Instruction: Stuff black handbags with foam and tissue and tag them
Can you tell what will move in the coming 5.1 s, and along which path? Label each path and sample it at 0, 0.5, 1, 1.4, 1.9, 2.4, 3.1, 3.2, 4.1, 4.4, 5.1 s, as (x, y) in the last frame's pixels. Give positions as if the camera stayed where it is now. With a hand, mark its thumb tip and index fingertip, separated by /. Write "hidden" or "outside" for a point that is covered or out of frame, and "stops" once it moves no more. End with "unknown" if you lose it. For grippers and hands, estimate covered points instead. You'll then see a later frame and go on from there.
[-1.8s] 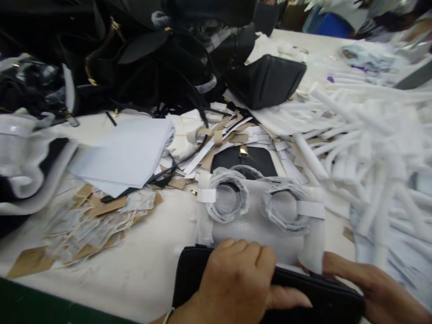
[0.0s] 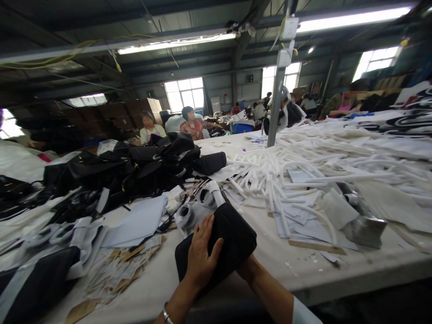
black handbag with gold clasp: (217, 241) (224, 228) (227, 237) (230, 239) (229, 243) (229, 242) (232, 243) (232, 243) (231, 240) (230, 239) (229, 243)
right hand: (233, 226)/(217, 218) (210, 246)/(206, 224) (212, 254)/(208, 234) (211, 262)/(207, 241) (276, 249)/(274, 260) (265, 239)/(264, 249) (261, 222)/(263, 241) (258, 215)/(260, 234) (252, 199)/(256, 218) (248, 197)/(252, 216) (250, 205)/(249, 214)

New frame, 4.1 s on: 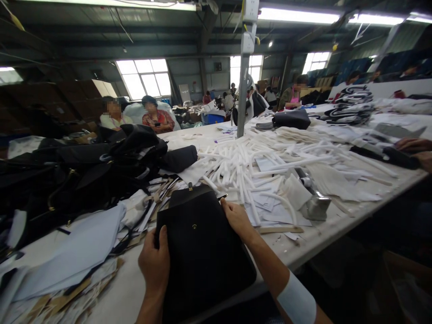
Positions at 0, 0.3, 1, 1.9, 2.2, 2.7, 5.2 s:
left hand: (162, 228)/(161, 228) (159, 230)/(162, 230) (166, 224)/(166, 228) (203, 255)/(196, 226) (202, 257)/(196, 226) (202, 265)/(197, 233) unknown
right hand: (222, 197)/(228, 216) (217, 196)/(223, 215) (221, 202)/(221, 211) (206, 222)/(204, 208) (203, 228)/(203, 209) (207, 227)/(204, 210) (95, 263)/(91, 255)

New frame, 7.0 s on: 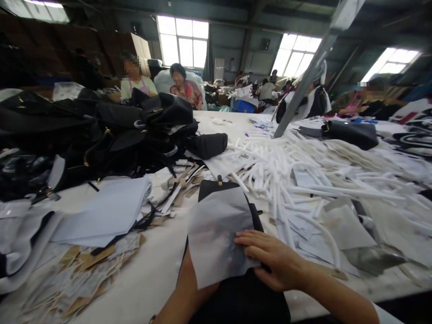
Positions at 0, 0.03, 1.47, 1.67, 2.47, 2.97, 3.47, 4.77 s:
translucent tissue sheet: (221, 236) (223, 235) (232, 221) (230, 218) (228, 223) (228, 222) (227, 222) (228, 216)
right hand: (257, 271)/(243, 261) (257, 273)/(242, 261) (231, 246)/(223, 225) (232, 248)/(223, 222) (232, 250)/(224, 217) (233, 250)/(225, 216) (234, 246)/(228, 212) (234, 235)/(233, 206)

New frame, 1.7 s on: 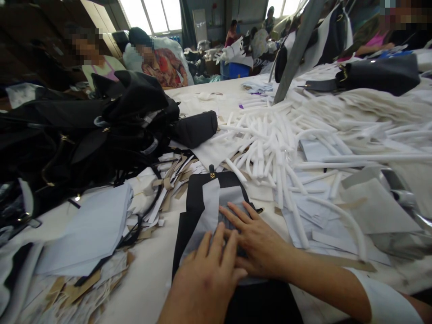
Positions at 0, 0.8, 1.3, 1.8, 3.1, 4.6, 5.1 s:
translucent tissue sheet: (219, 229) (220, 234) (217, 235) (218, 232) (218, 225) (217, 223) (216, 220)
white foam tube: hidden hidden hidden hidden hidden (291, 217) (315, 230)
left hand: (240, 268)/(237, 236) (200, 252)/(195, 223) (187, 239)/(183, 214) (220, 242)/(215, 213) (202, 226)/(206, 209) (220, 243)/(226, 220) (218, 242)/(226, 220)
right hand: (229, 259)/(216, 229) (228, 266)/(215, 224) (229, 265)/(216, 222) (230, 260)/(220, 215) (229, 243)/(227, 207) (300, 229)/(304, 231) (318, 234)/(313, 244)

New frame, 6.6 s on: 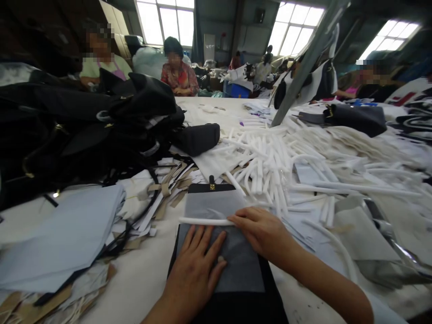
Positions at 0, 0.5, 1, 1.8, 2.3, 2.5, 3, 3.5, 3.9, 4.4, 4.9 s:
white foam tube: (213, 221) (210, 219) (210, 223) (216, 209) (213, 222) (213, 220) (202, 230) (212, 221) (213, 222) (214, 224) (219, 223)
left hand: (220, 260)/(226, 234) (219, 260)/(222, 233) (218, 259)/(221, 231) (218, 254)/(222, 226) (219, 255)/(224, 228) (219, 254)/(223, 229) (220, 258)/(229, 235) (219, 259)/(223, 237) (217, 252)/(223, 227) (212, 246)/(218, 225) (212, 248)/(218, 225)
right hand: (241, 225)/(228, 220) (238, 225)/(225, 219) (236, 227)/(225, 221) (253, 219)/(234, 210) (246, 227)/(229, 221) (247, 224)/(230, 218) (246, 231)/(227, 222) (241, 228)/(228, 219) (242, 227)/(227, 220) (241, 224)/(236, 211) (241, 196)/(245, 211)

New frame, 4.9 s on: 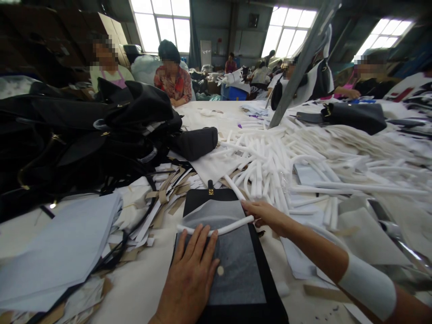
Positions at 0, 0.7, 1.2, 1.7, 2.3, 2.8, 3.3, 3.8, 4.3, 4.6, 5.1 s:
black handbag with gold clasp: (224, 272) (223, 266) (222, 263) (223, 280) (205, 304) (202, 303) (212, 303) (222, 300) (227, 319) outside outside
translucent tissue sheet: (221, 250) (222, 248) (222, 252) (237, 290) (205, 288) (204, 276) (168, 289) hidden hidden hidden hidden
left hand: (211, 258)/(217, 233) (211, 257)/(217, 233) (212, 257)/(216, 232) (201, 271)/(202, 255) (180, 247)/(179, 219) (181, 240)/(191, 227) (184, 235)/(191, 237) (177, 249)/(197, 245) outside/(228, 282) outside/(229, 293) (229, 300)/(230, 283)
right hand: (239, 201)/(245, 217) (234, 226)/(225, 215) (234, 227)/(226, 221) (240, 237)/(226, 235) (241, 240)/(227, 237) (242, 236)/(228, 236) (242, 241)/(224, 241) (249, 246)/(226, 247) (259, 256)/(238, 261) (273, 306)/(259, 291) outside/(245, 316)

